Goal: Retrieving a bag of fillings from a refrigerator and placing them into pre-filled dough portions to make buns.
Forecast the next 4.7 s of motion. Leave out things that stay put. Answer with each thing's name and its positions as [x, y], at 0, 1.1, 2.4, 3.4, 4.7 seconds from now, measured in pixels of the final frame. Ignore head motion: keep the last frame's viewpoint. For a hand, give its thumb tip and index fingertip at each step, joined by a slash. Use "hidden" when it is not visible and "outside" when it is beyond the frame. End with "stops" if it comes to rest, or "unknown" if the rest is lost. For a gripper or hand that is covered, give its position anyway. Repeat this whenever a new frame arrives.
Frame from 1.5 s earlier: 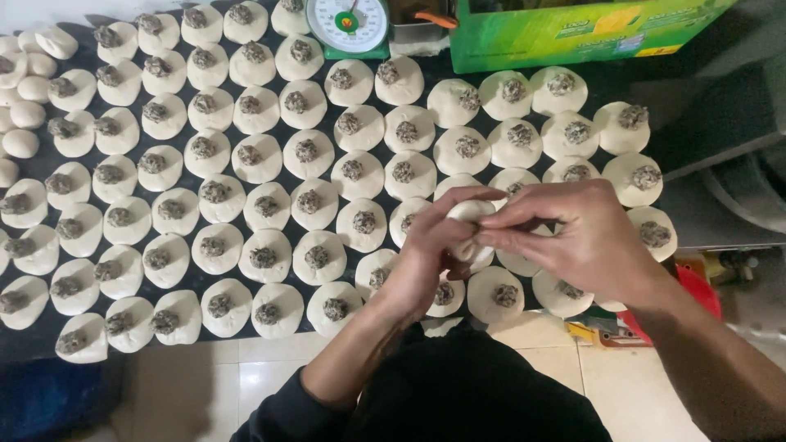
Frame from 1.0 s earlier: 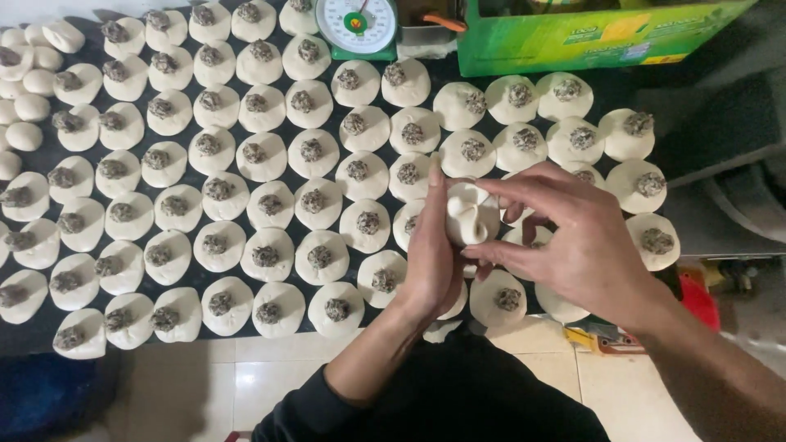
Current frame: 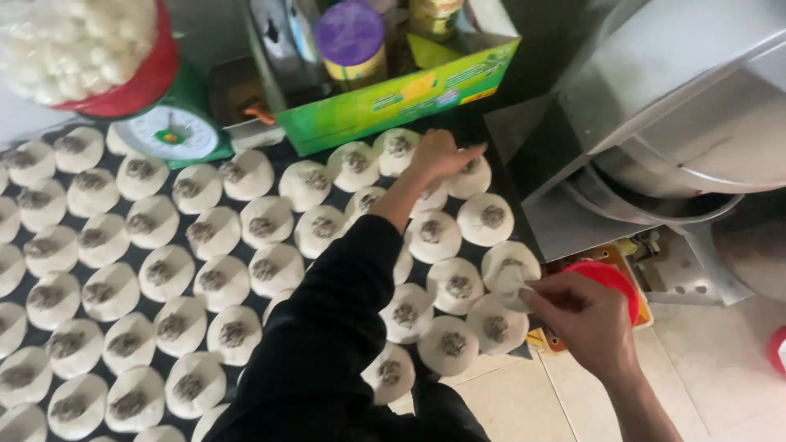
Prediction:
white filled dough bun: [512, 292] [451, 119] hidden [412, 135] [412, 135]
white filled dough bun: [468, 176] [334, 213] outside [173, 308] [196, 322]
left hand: [480, 155]/[455, 165] [317, 188]/[337, 181] [44, 317]/[72, 299] [206, 277]/[225, 270] [220, 291]/[242, 277]
right hand: [521, 296]/[529, 280] [454, 118]/[456, 115] outside [244, 296]/[212, 278] [279, 317]/[245, 302]

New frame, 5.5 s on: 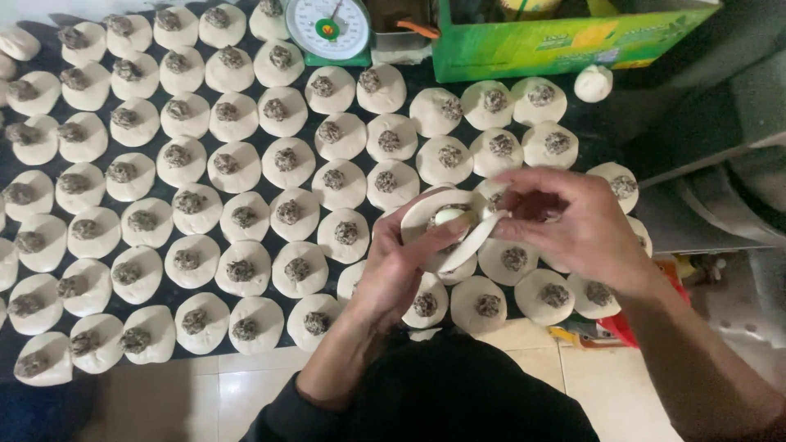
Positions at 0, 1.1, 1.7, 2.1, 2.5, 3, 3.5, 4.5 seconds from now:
white filled dough bun: [448, 230] [472, 251] [466, 225] [476, 252] [467, 244] [455, 257] [464, 238] [607, 115]
left hand: [464, 227]/[463, 193] [480, 246]/[490, 220] [464, 219]/[486, 201] [471, 239]/[500, 221] [452, 248]/[467, 206] [449, 256]/[482, 222] [445, 198]/[482, 229] [597, 186]/[580, 182]
right hand: [494, 237]/[489, 181] [487, 257]/[483, 215] [494, 250]/[493, 225] [494, 261]/[484, 221] [492, 257]/[487, 231] [475, 277]/[467, 252] [469, 283]/[471, 209] [606, 115]/[610, 106]

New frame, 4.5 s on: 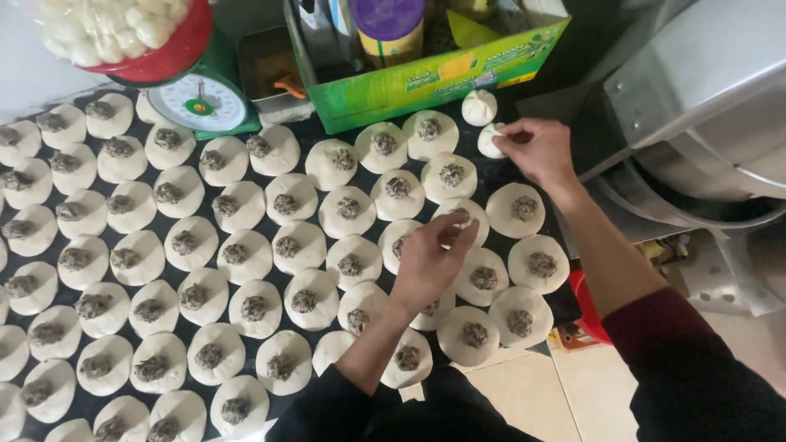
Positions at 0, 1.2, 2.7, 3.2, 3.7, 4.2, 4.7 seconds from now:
white filled dough bun: [516, 209] [349, 182] [142, 280] [209, 268] [243, 272] [265, 312] [289, 326]
peeled quail egg: hidden hidden outside [198, 262] [223, 266] [249, 307] hidden
left hand: [477, 226]/[468, 219] [356, 196]/[368, 175] [118, 270]/[143, 258] [191, 261]/[224, 258] [223, 259]/[243, 250] [264, 317]/[276, 284] [278, 330]/[316, 297]
right hand: [498, 138]/[500, 128] [391, 67]/[385, 45] [16, 5]/outside [220, 269]/[209, 250] [284, 277]/[272, 262] [299, 311]/[296, 282] [320, 322]/[310, 288]

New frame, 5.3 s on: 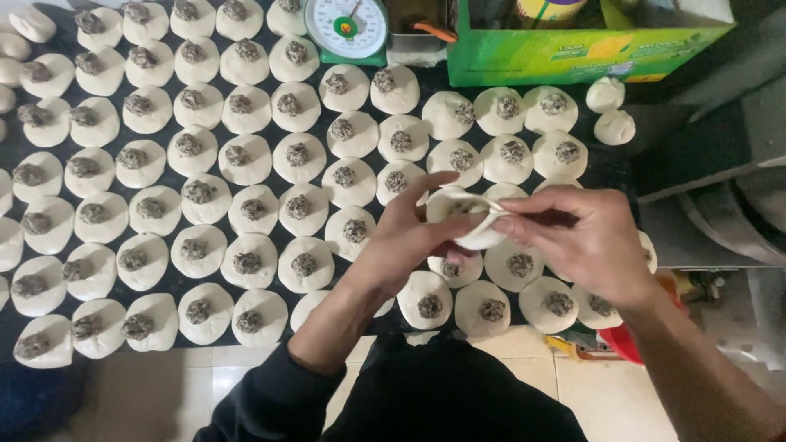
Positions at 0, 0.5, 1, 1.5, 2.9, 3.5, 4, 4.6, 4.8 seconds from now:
white filled dough bun: [468, 219] [477, 235] [473, 233] [454, 250] [622, 163] [625, 159] stops
white filled dough bun: [500, 110] [500, 110] [500, 110] [500, 110] [500, 110] [503, 114] [516, 115] [364, 143] [304, 171]
left hand: [477, 222]/[480, 194] [480, 228]/[507, 216] [472, 234]/[491, 206] [426, 200]/[480, 220] [521, 94]/[508, 92] [522, 96]/[487, 98] [525, 140]/[518, 106] [357, 124]/[365, 119] [287, 146]/[305, 142]
right hand: [500, 236]/[498, 208] [498, 250]/[488, 212] [499, 252]/[496, 223] [478, 265]/[468, 234] [630, 160]/[642, 152] [649, 167]/[648, 153] [650, 172]/[654, 158] outside outside

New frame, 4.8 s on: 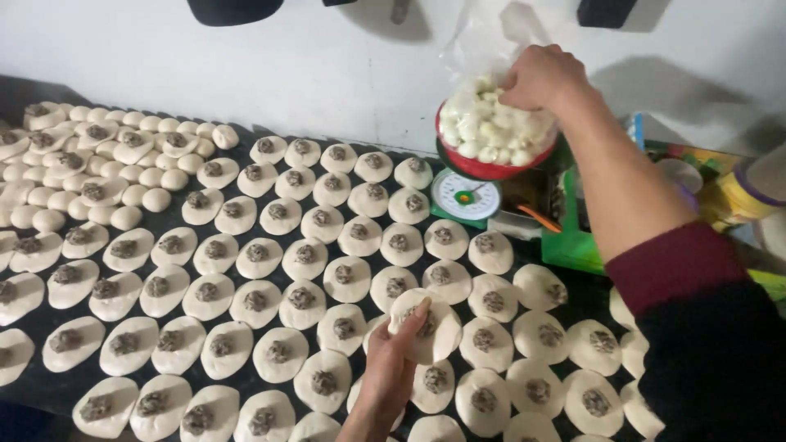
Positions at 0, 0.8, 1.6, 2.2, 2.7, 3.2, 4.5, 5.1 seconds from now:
white filled dough bun: [425, 325] [464, 329] [552, 373] [582, 420] [599, 423] [605, 438] outside [589, 425]
peeled quail egg: hidden [470, 322] [561, 367] [602, 416] [622, 429] hidden hidden hidden
left hand: [426, 305]/[434, 300] [474, 322]/[476, 315] [591, 377]/[560, 360] [627, 430]/[612, 418] [619, 424]/[623, 404] [624, 438]/[629, 405] outside/[630, 421] [578, 388]/[596, 401]
right hand: [506, 99]/[505, 94] [472, 330]/[476, 311] [592, 407]/[597, 373] outside/[621, 414] outside/[642, 419] outside/[624, 412] outside outside/[601, 401]

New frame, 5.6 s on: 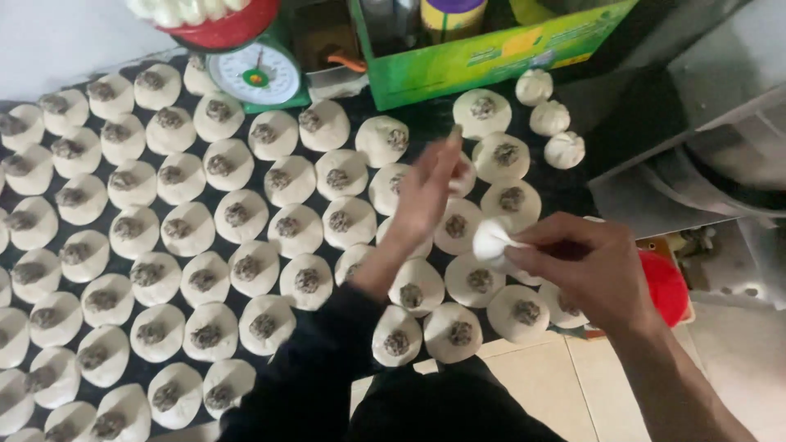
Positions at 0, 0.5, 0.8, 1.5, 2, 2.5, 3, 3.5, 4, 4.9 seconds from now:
white filled dough bun: [495, 242] [561, 261] [557, 254] [497, 99] [496, 95] stops
white filled dough bun: [481, 113] [488, 111] [499, 112] [322, 223] [224, 250] [203, 246] [287, 234] [345, 240] [381, 281] [405, 282]
peeled quail egg: hidden hidden hidden hidden hidden hidden [278, 228] [335, 233] [379, 271] hidden
left hand: [453, 137]/[467, 144] [503, 116]/[466, 104] [508, 125]/[486, 104] [304, 211]/[311, 200] [215, 235]/[230, 223] [135, 234]/[213, 220] [277, 219]/[287, 213] [341, 226]/[347, 217] [394, 273]/[402, 259] [401, 282]/[412, 252]
right hand: [510, 257]/[513, 244] [576, 273]/[576, 263] [573, 258]/[572, 249] [495, 93]/[503, 84] outside unknown

